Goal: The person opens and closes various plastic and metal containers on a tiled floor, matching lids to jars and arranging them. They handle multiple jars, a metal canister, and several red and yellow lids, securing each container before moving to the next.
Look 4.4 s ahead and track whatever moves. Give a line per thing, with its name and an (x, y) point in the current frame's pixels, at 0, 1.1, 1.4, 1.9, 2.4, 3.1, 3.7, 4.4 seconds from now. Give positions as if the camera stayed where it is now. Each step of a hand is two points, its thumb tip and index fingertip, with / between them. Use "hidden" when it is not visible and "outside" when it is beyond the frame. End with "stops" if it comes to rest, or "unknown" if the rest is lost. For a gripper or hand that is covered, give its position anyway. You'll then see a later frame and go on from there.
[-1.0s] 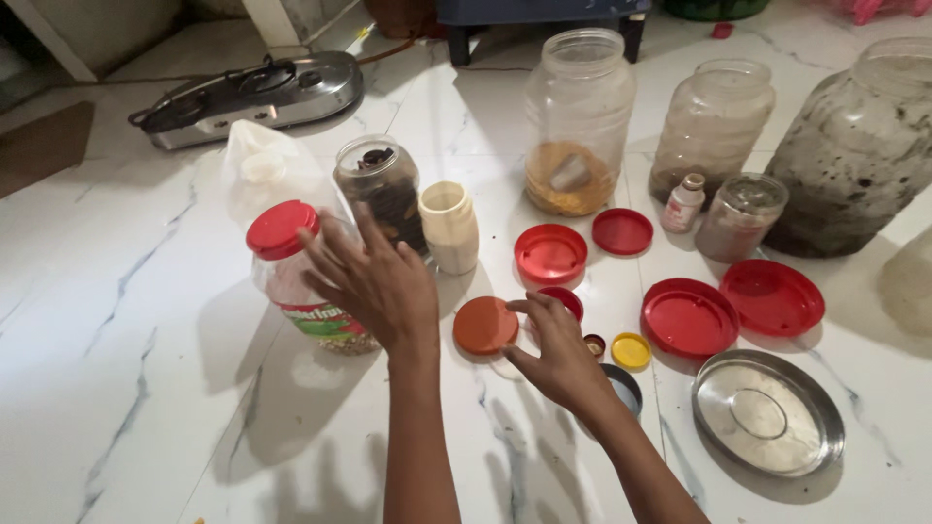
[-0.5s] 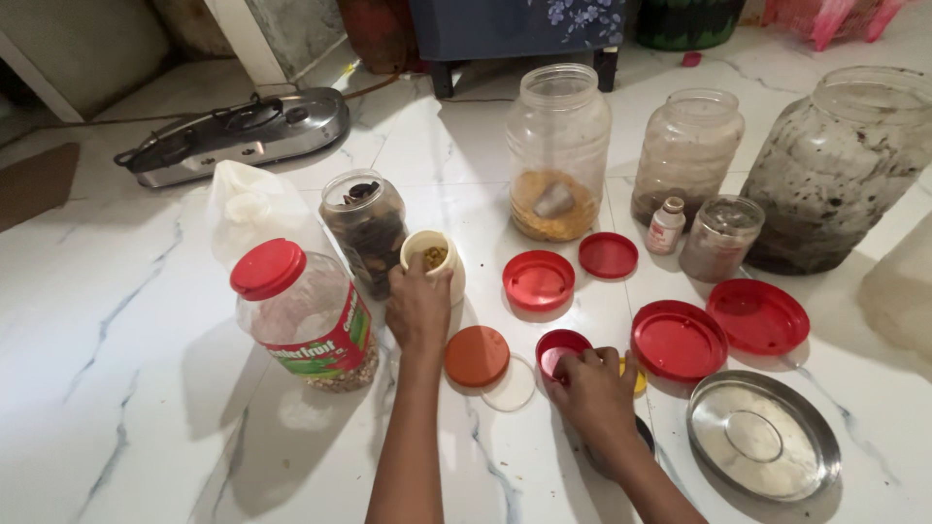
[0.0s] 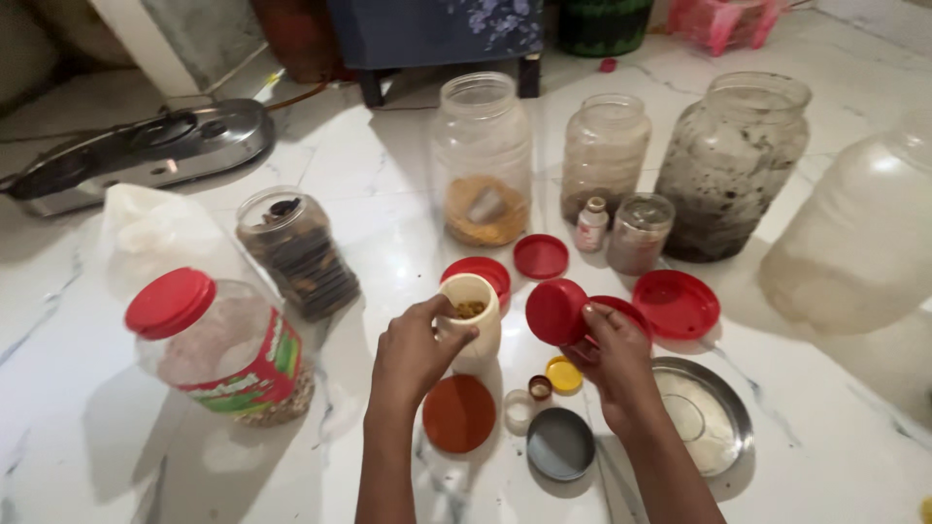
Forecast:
small cream plastic jar: (470, 317) (529, 341) (534, 339) (536, 349) (531, 351) (529, 334) (528, 321) (542, 347)
small deep red lid: (556, 311) (608, 359) hidden hidden hidden hidden hidden (587, 365)
left hand: (475, 333)/(453, 315) (521, 370)/(511, 351) (533, 365)/(520, 341) (547, 355)/(499, 299) (546, 352)/(506, 301) unknown
right hand: (591, 311)/(579, 310) (632, 337)/(655, 324) (579, 320)/(569, 302) (535, 331)/(530, 328) (528, 324)/(524, 317) (565, 238)/(541, 241) (537, 317)/(535, 282) (580, 402)/(597, 338)

